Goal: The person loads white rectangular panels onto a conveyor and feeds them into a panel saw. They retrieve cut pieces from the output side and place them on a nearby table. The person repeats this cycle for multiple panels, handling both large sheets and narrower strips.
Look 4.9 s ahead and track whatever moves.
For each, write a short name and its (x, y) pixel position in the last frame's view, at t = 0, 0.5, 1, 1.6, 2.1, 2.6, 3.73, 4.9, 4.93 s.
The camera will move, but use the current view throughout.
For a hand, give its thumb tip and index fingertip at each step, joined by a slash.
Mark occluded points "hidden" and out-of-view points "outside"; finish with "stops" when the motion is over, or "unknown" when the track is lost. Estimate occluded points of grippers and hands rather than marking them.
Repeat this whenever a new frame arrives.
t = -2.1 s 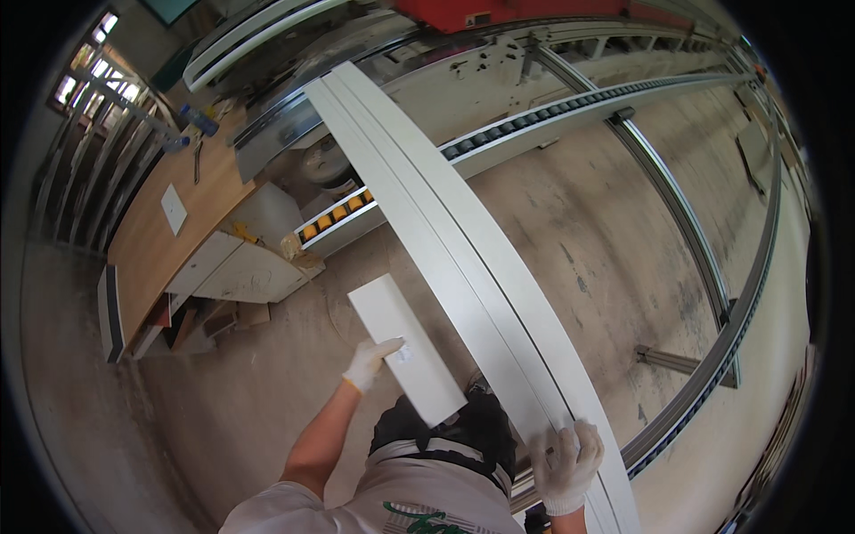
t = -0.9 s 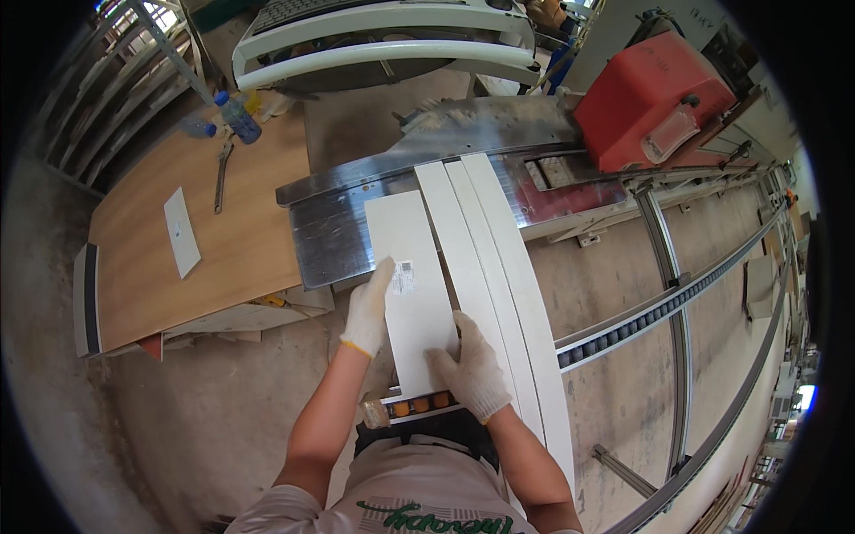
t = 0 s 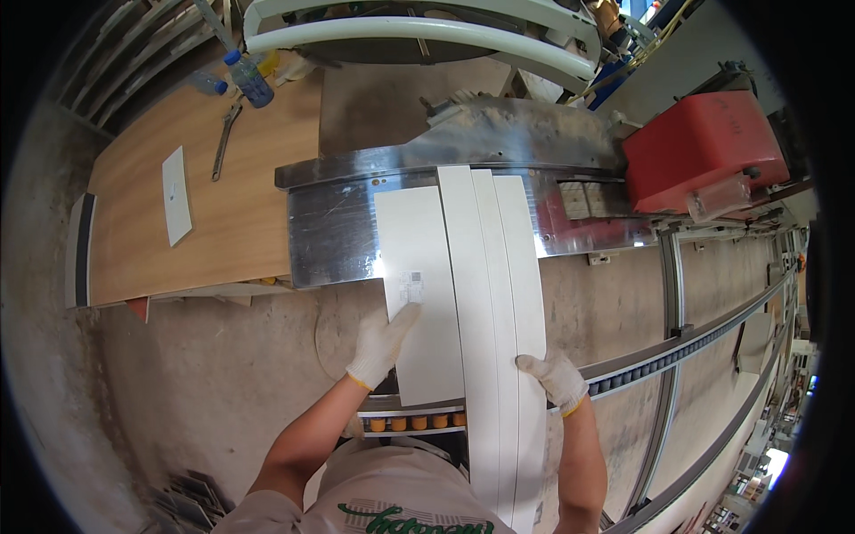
short white panel with label: (421, 294) (419, 294) (417, 292) (416, 276) (416, 274) (411, 278) (454, 274) (476, 291) (476, 291)
bunch of long white strips: (502, 340) (500, 337) (500, 332) (500, 326) (500, 326) (497, 324) (541, 317) (552, 317) (551, 318)
left hand: (414, 306)/(420, 309) (411, 310)/(415, 311) (411, 309)/(413, 310) (407, 286)/(411, 291) (405, 279)/(408, 291) (402, 290)/(407, 282) (448, 287)/(448, 290) (471, 308)/(473, 307) (471, 308)/(473, 308)
right hand: (516, 362)/(516, 351) (511, 374)/(510, 356) (512, 366)/(508, 347) (513, 365)/(510, 346) (510, 352)/(507, 334) (509, 359)/(509, 341) (552, 346)/(549, 339) (568, 354)/(565, 343) (568, 355)/(564, 343)

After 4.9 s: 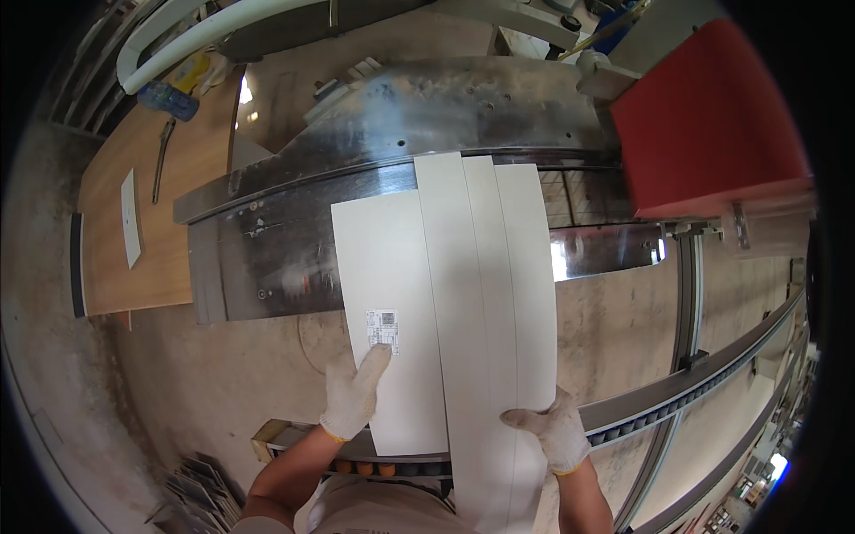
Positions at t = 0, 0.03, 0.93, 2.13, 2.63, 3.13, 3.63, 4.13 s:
short white panel with label: (393, 324) (393, 325) (391, 296) (441, 293) (568, 293) (642, 276) (690, 265) (720, 257)
bunch of long white strips: (497, 360) (497, 361) (498, 349) (543, 345) (637, 334) (685, 328) (723, 324) (740, 313)
left hand: (381, 348)/(391, 343) (380, 348)/(391, 344) (376, 315)/(386, 310) (431, 313)/(437, 304) (559, 284)/(555, 283) (642, 259)/(625, 269) (694, 243)/(679, 262) (722, 237)/(708, 261)
right hand: (509, 415)/(512, 395) (509, 416)/(511, 396) (509, 402)/(510, 383) (557, 396)/(557, 373) (647, 363)/(640, 342) (695, 330)/(687, 319) (731, 306)/(722, 298) (744, 293)/(740, 282)

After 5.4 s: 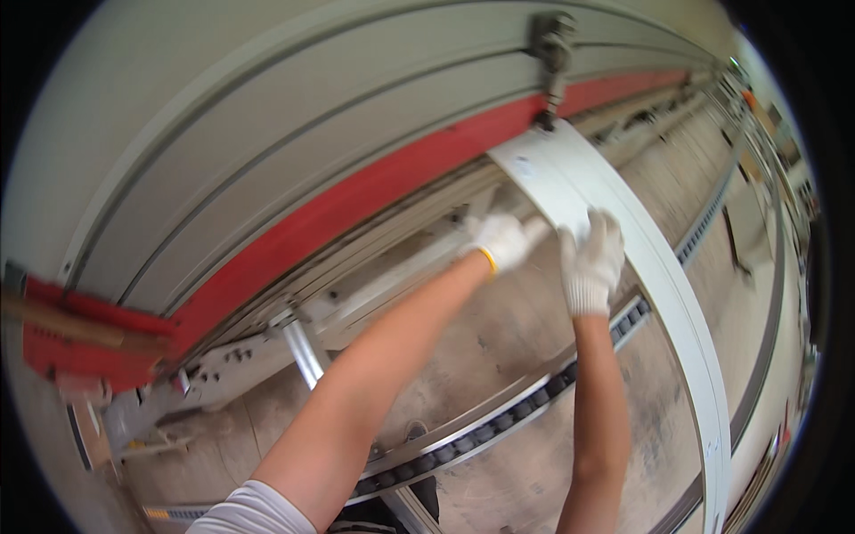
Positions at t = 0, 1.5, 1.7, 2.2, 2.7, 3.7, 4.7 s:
left hand: (539, 229)/(516, 241) (149, 485)/(149, 486) (122, 446)/(125, 451) (110, 392)/(108, 389) (95, 341)/(97, 338) (79, 332)/(79, 329) (87, 296)/(88, 291)
right hand: (568, 233)/(593, 213) (152, 447)/(142, 437) (135, 445)/(124, 437) (129, 433)/(128, 427) stops

